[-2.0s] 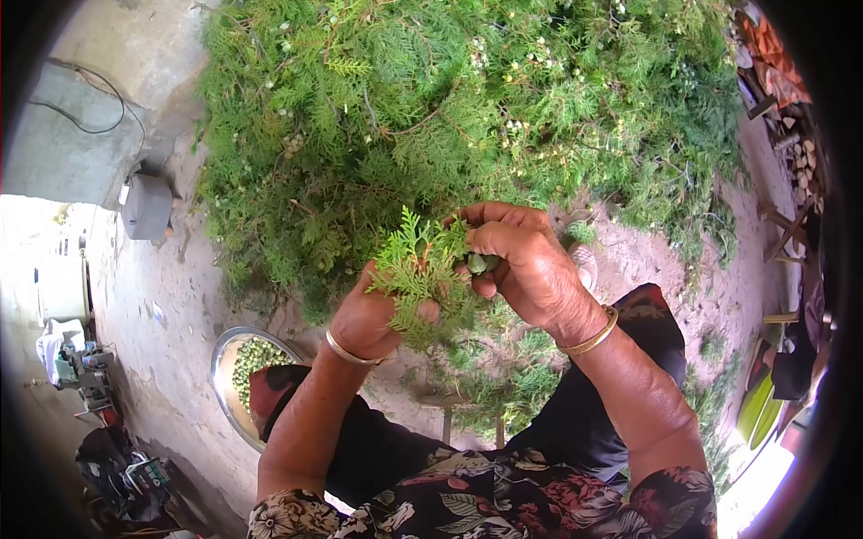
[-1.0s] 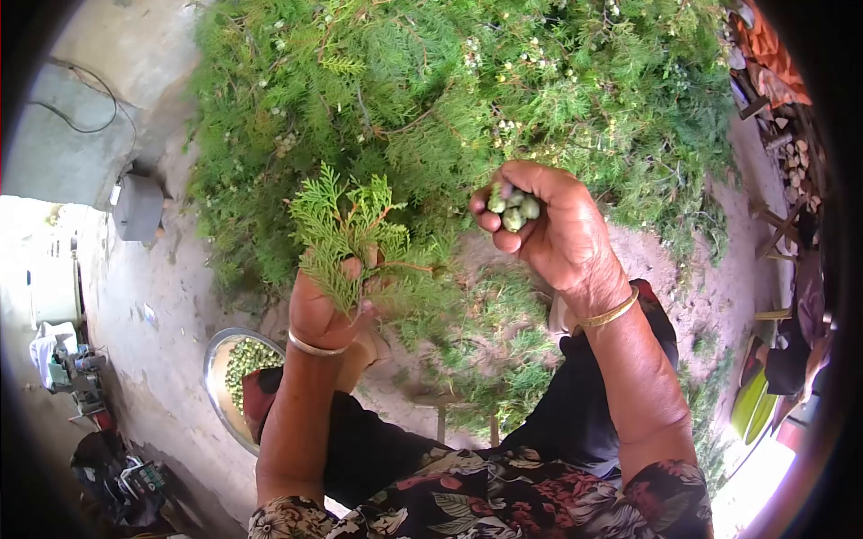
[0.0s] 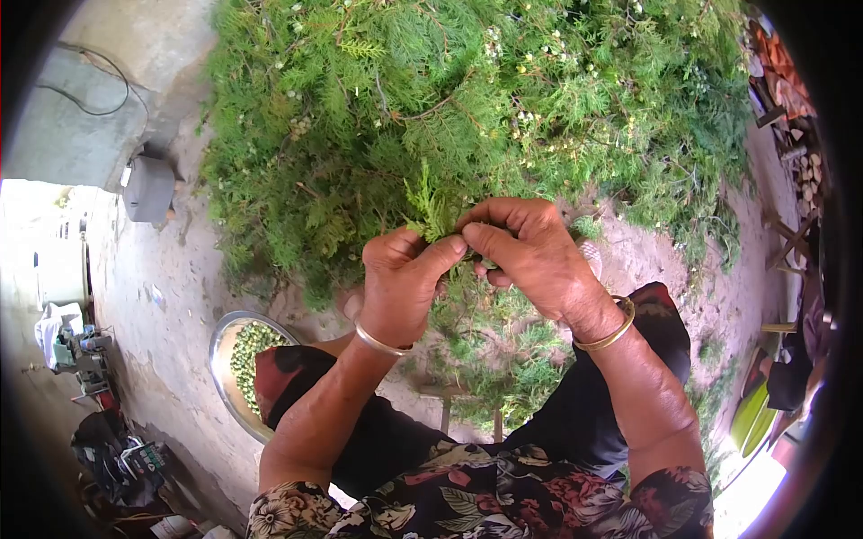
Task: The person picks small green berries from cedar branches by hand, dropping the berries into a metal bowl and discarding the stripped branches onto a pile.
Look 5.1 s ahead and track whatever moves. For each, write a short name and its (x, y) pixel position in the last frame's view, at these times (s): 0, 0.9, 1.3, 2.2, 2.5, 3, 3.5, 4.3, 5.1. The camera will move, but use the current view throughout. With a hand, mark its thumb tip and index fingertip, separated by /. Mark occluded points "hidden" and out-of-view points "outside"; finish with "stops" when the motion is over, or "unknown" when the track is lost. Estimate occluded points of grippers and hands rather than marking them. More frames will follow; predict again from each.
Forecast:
cedar sprig: (431, 216) (359, 201) (385, 217) (381, 226) (374, 217) (354, 199) hidden hidden hidden
handful of green berries: (485, 263) (501, 253) (499, 248) (487, 238) (483, 235) (534, 220) (534, 221) (453, 286) (196, 368)
left hand: (457, 247)/(454, 255) (318, 209)/(338, 216) (344, 215)/(365, 237) (342, 222)/(365, 239) (342, 221)/(356, 229) (354, 222)/(370, 223) (505, 341)/(506, 307) (443, 240)/(474, 252) (182, 353)/(193, 350)
right hand: (469, 231)/(462, 241) (484, 216)/(478, 228) (483, 194)/(469, 221) (449, 261)/(452, 245) (456, 253)/(467, 261) (540, 189)/(508, 194) (532, 183)/(501, 196) (494, 221)/(440, 232) (471, 207)/(471, 215)

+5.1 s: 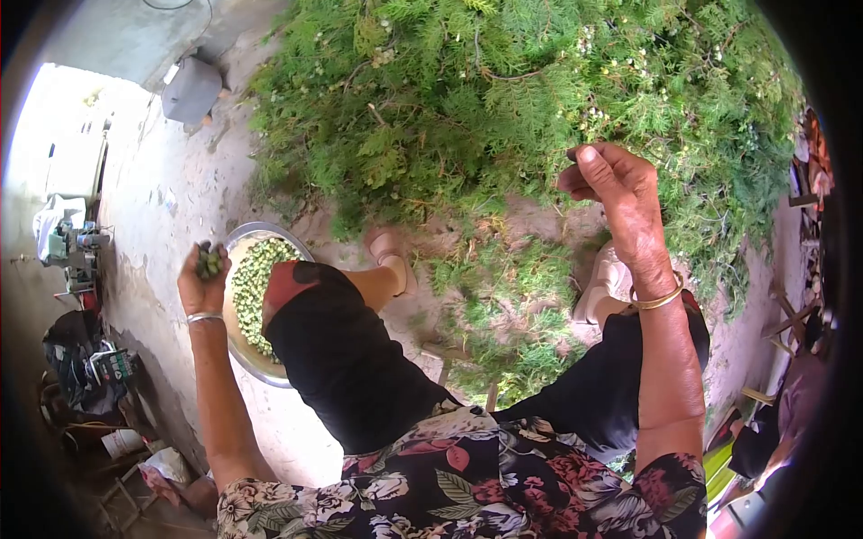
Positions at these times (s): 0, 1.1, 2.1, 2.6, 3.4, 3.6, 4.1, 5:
cedar sprig: hidden hidden (541, 130) (571, 109) (536, 127) (535, 126) (529, 133) (529, 156)
handful of green berries: hidden hidden hidden hidden (504, 133) (488, 130) (414, 79) (446, 112)
left hand: (197, 243)/(210, 243) (452, 165)/(443, 174) (523, 191)/(529, 192) (583, 202)/(590, 202) (526, 147)/(511, 115) (515, 139)/(504, 126) (406, 70)/(423, 72) (454, 93)/(454, 110)
right hand: (583, 148)/(569, 161) (582, 161)/(584, 160) (587, 155)/(592, 169) (604, 138)/(605, 164) (553, 181)/(568, 186) (549, 183)/(566, 188) (564, 172)/(584, 182) (582, 178)/(598, 190)

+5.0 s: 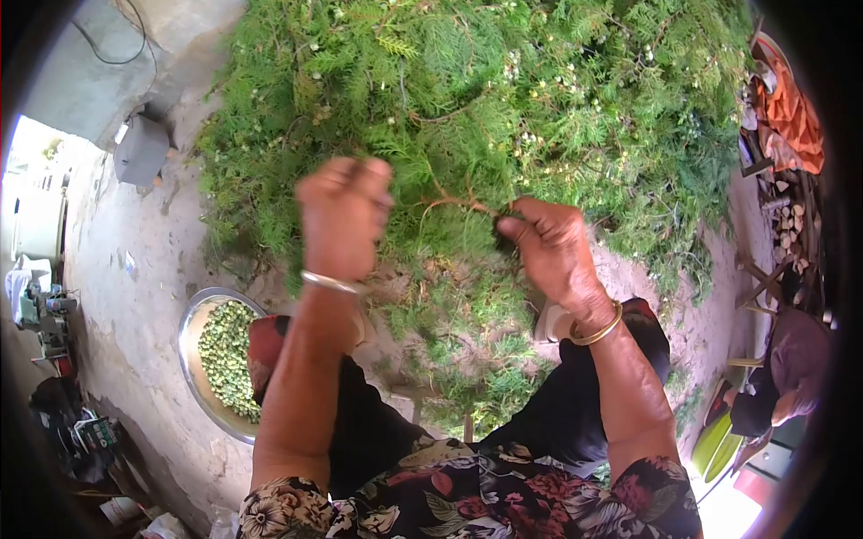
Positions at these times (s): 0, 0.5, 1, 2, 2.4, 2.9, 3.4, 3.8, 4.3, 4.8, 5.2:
cedar sprig: (452, 209) (568, 137) (474, 185) hidden hidden hidden hidden hidden hidden hidden hidden
handful of green berries: (362, 183) (380, 199) (357, 194) hidden hidden hidden hidden hidden hidden hidden hidden
cedar sprig: hidden hidden hidden hidden hidden hidden (436, 204) (514, 168) (504, 172) (448, 178) (477, 197)
left hand: (369, 160)/(371, 177) (361, 159)/(392, 174) (340, 157)/(359, 167) (202, 334)/(201, 335) (315, 232)/(308, 219) (392, 187)/(392, 162) (407, 196)/(393, 194) (487, 201)/(465, 220) (403, 156)/(406, 151) (443, 184)/(436, 187) (404, 153)/(415, 136)
right hand: (507, 221)/(525, 230) (585, 183)/(568, 175) (546, 222)/(547, 233) (637, 538)/(543, 522) (594, 469)/(501, 432) (583, 333)/(524, 305) (570, 229)/(551, 241) (523, 198)/(523, 225) (510, 183)/(511, 198) (459, 227)/(478, 240) (485, 234)/(501, 243)

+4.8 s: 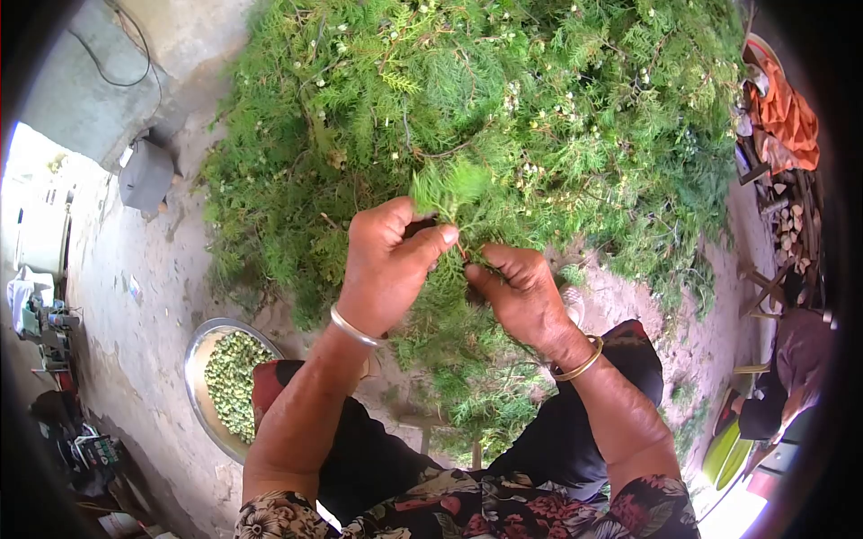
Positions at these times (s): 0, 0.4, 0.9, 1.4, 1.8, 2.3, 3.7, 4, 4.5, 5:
cedar sprig: (456, 222) (484, 241) (483, 253) (496, 247) (480, 241) (470, 251) (451, 359) hidden hidden hidden
handful of green berries: hidden (420, 210) (429, 212) (372, 180) hidden hidden (285, 232) (356, 259) hidden hidden
left hand: (452, 231)/(445, 233) (414, 202)/(424, 185) (464, 216)/(460, 203) (356, 161)/(373, 162) (472, 252)/(480, 246) (475, 252)/(473, 251) (283, 194)/(290, 204) (362, 228)/(363, 236) (427, 164)/(426, 161) (408, 193)/(405, 195)
right hand: (467, 270)/(485, 282) (492, 276)/(507, 285) (492, 280)/(498, 282) (511, 279)/(515, 268) (516, 294)/(509, 277) (505, 295)/(498, 273) (495, 368)/(506, 355) (514, 359)/(507, 344) (521, 353)/(511, 331) (520, 299)/(528, 281)

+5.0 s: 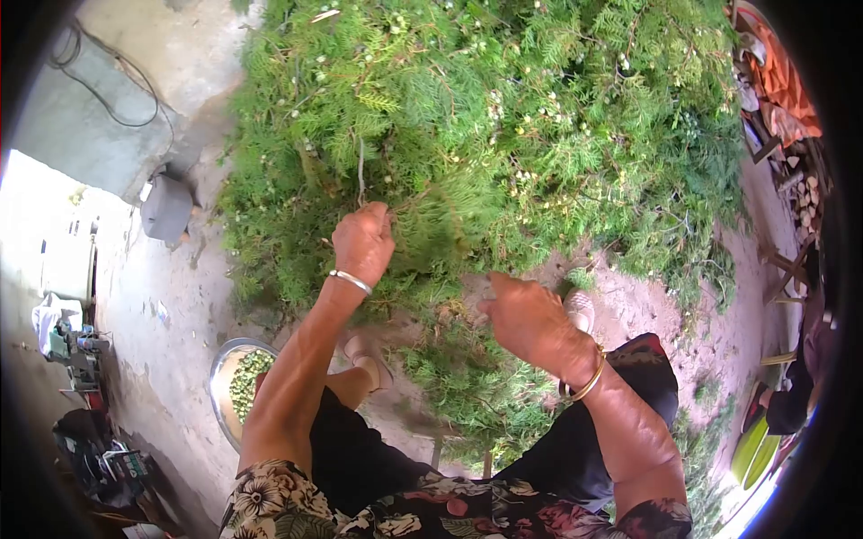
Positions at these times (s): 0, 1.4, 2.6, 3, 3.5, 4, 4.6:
handful of green berries: hidden hidden (337, 249) (343, 241) (270, 251) (331, 276) (341, 295)
forked cedar branch: (438, 222) (461, 237) (412, 247) (412, 253) (432, 246) stops
left hand: (384, 217)/(381, 218) (437, 308)/(437, 269) (372, 243)/(340, 223) (362, 238)/(350, 224) (249, 229)/(268, 217) (317, 249)/(327, 242) (336, 252)/(345, 259)
right hand: (492, 311)/(502, 293) (478, 274)/(459, 249) (455, 281)/(425, 258) (453, 276)/(433, 272) (478, 267)/(456, 262) (455, 259)/(448, 246) (467, 261)/(448, 250)

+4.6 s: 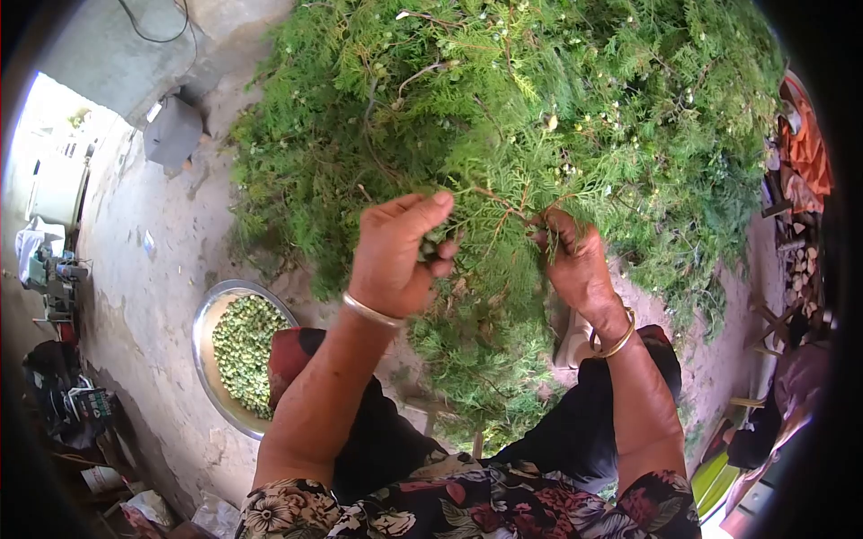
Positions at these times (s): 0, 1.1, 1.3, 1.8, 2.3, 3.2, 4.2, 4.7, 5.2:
handful of green berries: (431, 247) hidden hidden (399, 284) hidden hidden hidden hidden hidden
forked cedar branch: (510, 213) (520, 189) (521, 189) (527, 198) (486, 223) (487, 242) (486, 227) (486, 214) (484, 224)
left hand: (438, 196)/(443, 207) (485, 232)/(482, 224) (484, 233)/(486, 222) (396, 279)/(413, 261) (204, 339)/(186, 332) (396, 196)/(408, 201) (418, 306)/(433, 314) (517, 344)/(507, 333) (526, 321)/(516, 299)
right hand: (546, 237)/(535, 222) (546, 219)/(549, 212) (545, 217)/(549, 212) (553, 212)/(553, 215) (535, 270)/(523, 240) (544, 274)/(527, 244) (538, 258)/(527, 236) (539, 258)/(532, 218) (540, 259)/(529, 223)

